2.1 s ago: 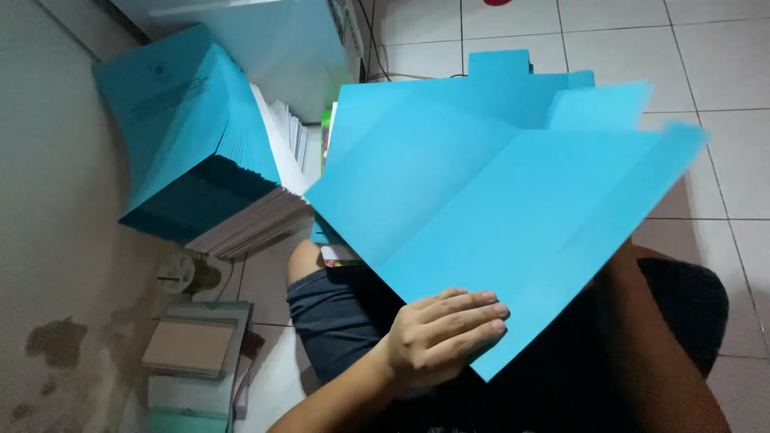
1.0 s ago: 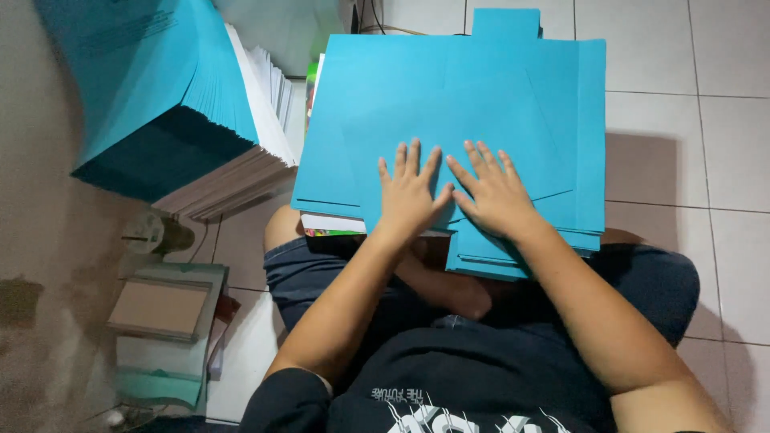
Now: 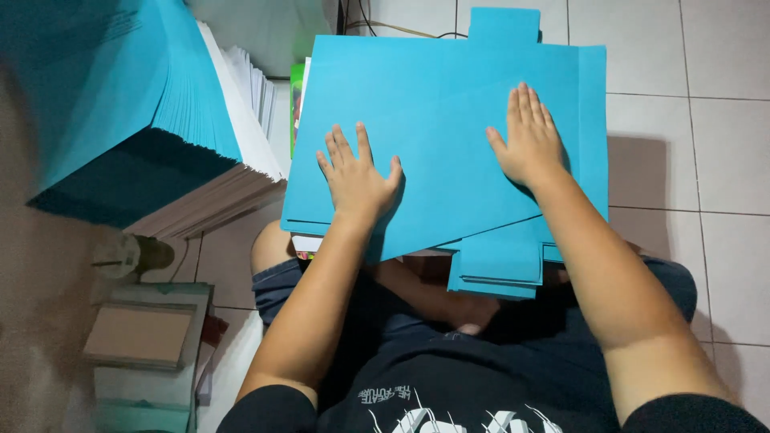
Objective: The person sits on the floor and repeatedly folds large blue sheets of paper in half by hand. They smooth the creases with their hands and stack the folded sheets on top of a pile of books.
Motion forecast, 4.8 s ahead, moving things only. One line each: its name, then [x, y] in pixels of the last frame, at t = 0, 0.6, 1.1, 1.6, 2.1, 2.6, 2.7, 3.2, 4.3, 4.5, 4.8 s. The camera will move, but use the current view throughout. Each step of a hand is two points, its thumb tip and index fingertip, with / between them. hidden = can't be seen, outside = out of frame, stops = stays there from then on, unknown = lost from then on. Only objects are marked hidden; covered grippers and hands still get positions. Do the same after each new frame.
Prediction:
blue paper folder sheet: [443, 166] [456, 164] [462, 164] [460, 168] [429, 199] [264, 111] [208, 121] [40, 116] [79, 109] [106, 114] [106, 114]
left hand: [395, 159]/[359, 126] [438, 190]/[425, 154] [399, 155]/[382, 122] [404, 156]/[375, 125] [395, 267]/[404, 234] [172, 227]/[158, 202] [87, 205]/[92, 169] outside [53, 177]/[20, 162] [93, 211]/[62, 197] [427, 258]/[430, 233]
right hand: [487, 131]/[514, 95] [505, 182]/[538, 142] [406, 143]/[397, 112] [531, 168]/[564, 146] [526, 196]/[547, 174] [370, 248]/[381, 184] [342, 206]/[324, 187] [150, 124]/[137, 124] [139, 131]/[150, 110] [218, 160]/[209, 104] [489, 236]/[482, 216]

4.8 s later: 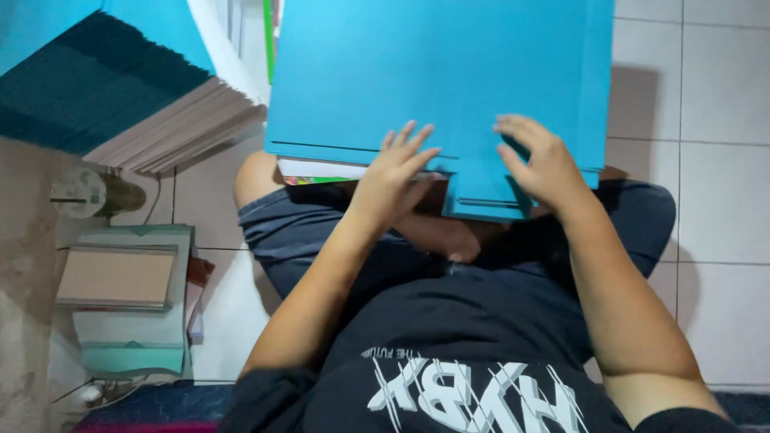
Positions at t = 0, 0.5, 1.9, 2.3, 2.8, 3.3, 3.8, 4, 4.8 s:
left hand: [430, 176]/[435, 147] [468, 207]/[479, 141] [470, 202]/[476, 137] [462, 197]/[476, 150] [467, 175]/[473, 153] [457, 175]/[473, 152] [463, 158]/[468, 132] [456, 159]/[473, 137] [460, 158]/[476, 125]
right hand: [495, 150]/[488, 129] [503, 209]/[514, 159] [506, 178]/[511, 162] [511, 181]/[515, 163] [540, 168]/[537, 148] [486, 208]/[497, 156] [523, 160]/[549, 122] [508, 149]/[541, 108] [505, 135]/[537, 100]

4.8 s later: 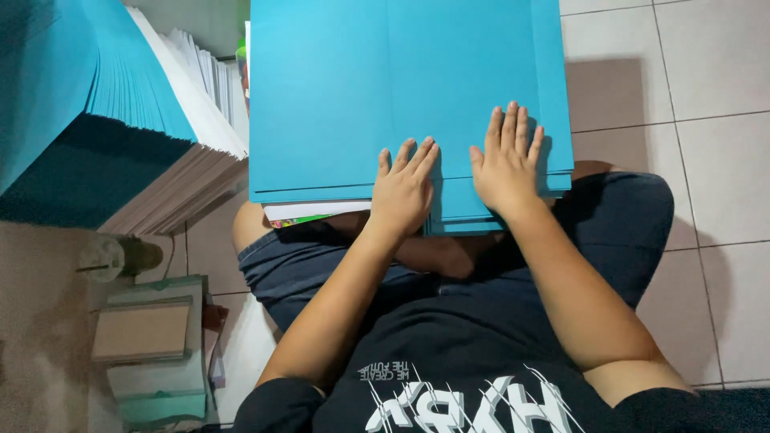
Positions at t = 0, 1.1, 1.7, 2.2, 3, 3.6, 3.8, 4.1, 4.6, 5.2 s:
blue paper folder sheet: [407, 84] [317, 89] [312, 116] [305, 115] [305, 115] [303, 115] [305, 113] [307, 115] [448, 123] [405, 97]
left hand: [428, 180]/[438, 147] [409, 180]/[411, 164] [416, 203]/[439, 170] [421, 210]/[449, 176] [423, 210]/[449, 175] [421, 212]/[445, 173] [424, 212]/[444, 172] [426, 201]/[444, 167] [463, 278]/[488, 263] [282, 95]/[271, 88]
right hand: [469, 152]/[495, 113] [474, 183]/[431, 151] [490, 160]/[495, 128] [457, 164]/[447, 131] [423, 56]/[431, 19] [435, 99]/[439, 61] [424, 54]/[431, 18] [419, 31]/outside [583, 98]/[581, 78] [507, 75]/[519, 39]

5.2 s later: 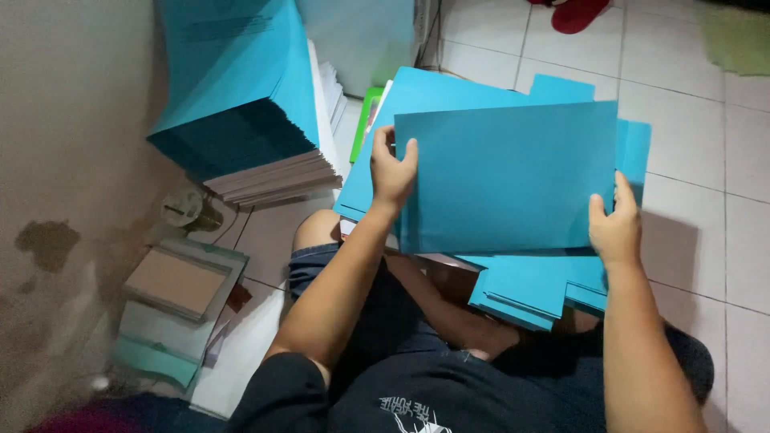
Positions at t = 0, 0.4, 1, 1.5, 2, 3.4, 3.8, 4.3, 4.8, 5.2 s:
blue paper folder sheet: [505, 180] [490, 187] [493, 188] [489, 188] [504, 188] [501, 188] [493, 191] [497, 190] [501, 195] [495, 169]
left hand: [412, 141]/[406, 133] [452, 191]/[428, 151] [463, 175]/[439, 140] [447, 166]/[433, 137] [445, 163]/[411, 134] [450, 227]/[434, 193] [460, 164]/[432, 135] [472, 164]/[463, 134] [433, 258]/[441, 219] [392, 223]/[405, 212]
right hand: [596, 197]/[614, 173] [555, 197]/[571, 172] [499, 176]/[521, 150] [513, 147]/[534, 125] [560, 201]/[580, 170] [552, 211]/[580, 184] [552, 186]/[579, 162] [528, 153]/[542, 131] [572, 233]/[610, 217] [563, 265]/[606, 232]

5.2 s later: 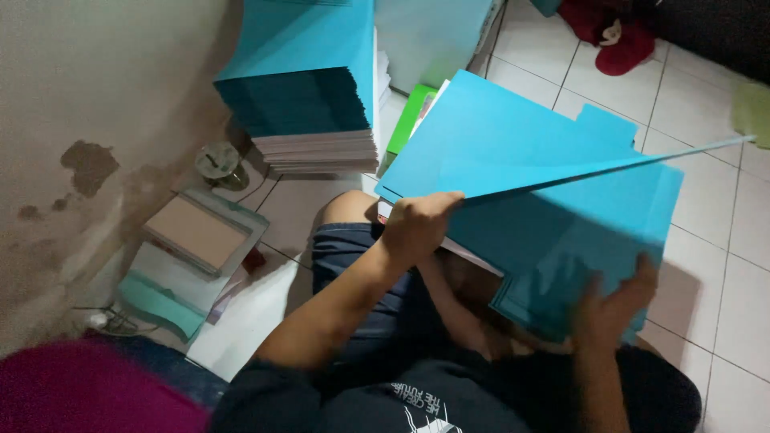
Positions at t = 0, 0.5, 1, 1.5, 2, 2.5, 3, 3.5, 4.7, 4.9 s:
blue paper folder sheet: [553, 174] [369, 44] [294, 33] [295, 33] [343, 14] stops
blue paper folder sheet: [535, 210] [535, 210] [535, 210] [535, 210] [535, 210] [537, 199] [541, 200] [540, 190] [537, 181] [496, 160]
left hand: [445, 206]/[460, 198] [252, 30]/[261, 38] [255, 73]/[244, 55] [257, 71]/[242, 58] [426, 212]/[438, 196] [507, 299]/[541, 254] [532, 271]/[542, 252] [525, 261]/[547, 247] [554, 259]/[598, 248] [534, 256]/[560, 244]
right hand: [596, 277]/[641, 254] [450, 119]/[416, 65] [323, 65]/[331, 53] [336, 61]/[346, 45] [516, 232]/[518, 206] [545, 320]/[569, 280] [571, 300]/[598, 272] [555, 259]/[584, 239] [648, 302]/[677, 294] [593, 286]/[614, 266]

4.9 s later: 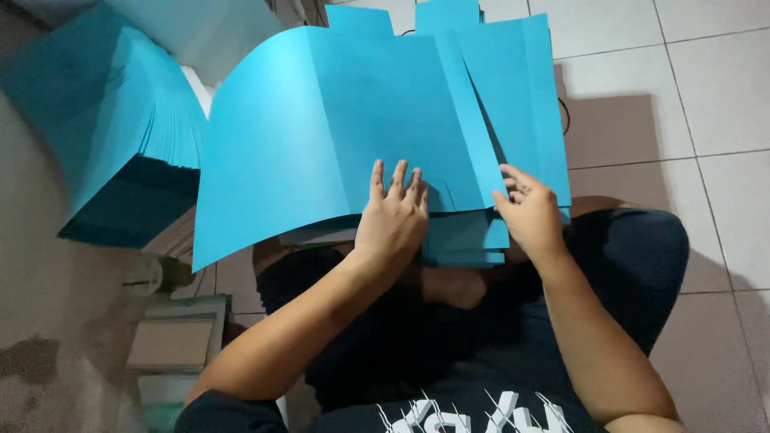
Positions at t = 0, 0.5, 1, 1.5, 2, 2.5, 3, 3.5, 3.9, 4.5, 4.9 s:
blue paper folder sheet: [349, 132] [327, 154] [331, 154] [331, 160] [342, 175] [419, 153] [404, 160] [414, 159] [423, 162] [431, 159] [428, 157]
left hand: [414, 211]/[429, 185] [419, 229]/[437, 190] [432, 207]/[441, 183] [429, 209]/[443, 184] [413, 257]/[441, 244] [306, 181]/[297, 156] [425, 206]/[410, 173] [362, 146]/[342, 119] [361, 139]/[345, 112] [380, 192]/[362, 165] [356, 139]/[345, 116]
right hand: [498, 196]/[507, 164] [460, 191]/[447, 170] [443, 165]/[440, 130] [421, 94]/[421, 62] [539, 178]/[538, 139] [519, 144]/[533, 115] [456, 155]/[451, 127] [425, 141]/[432, 106] [405, 110]/[411, 76] [462, 158]/[483, 120] [379, 150]/[372, 119]

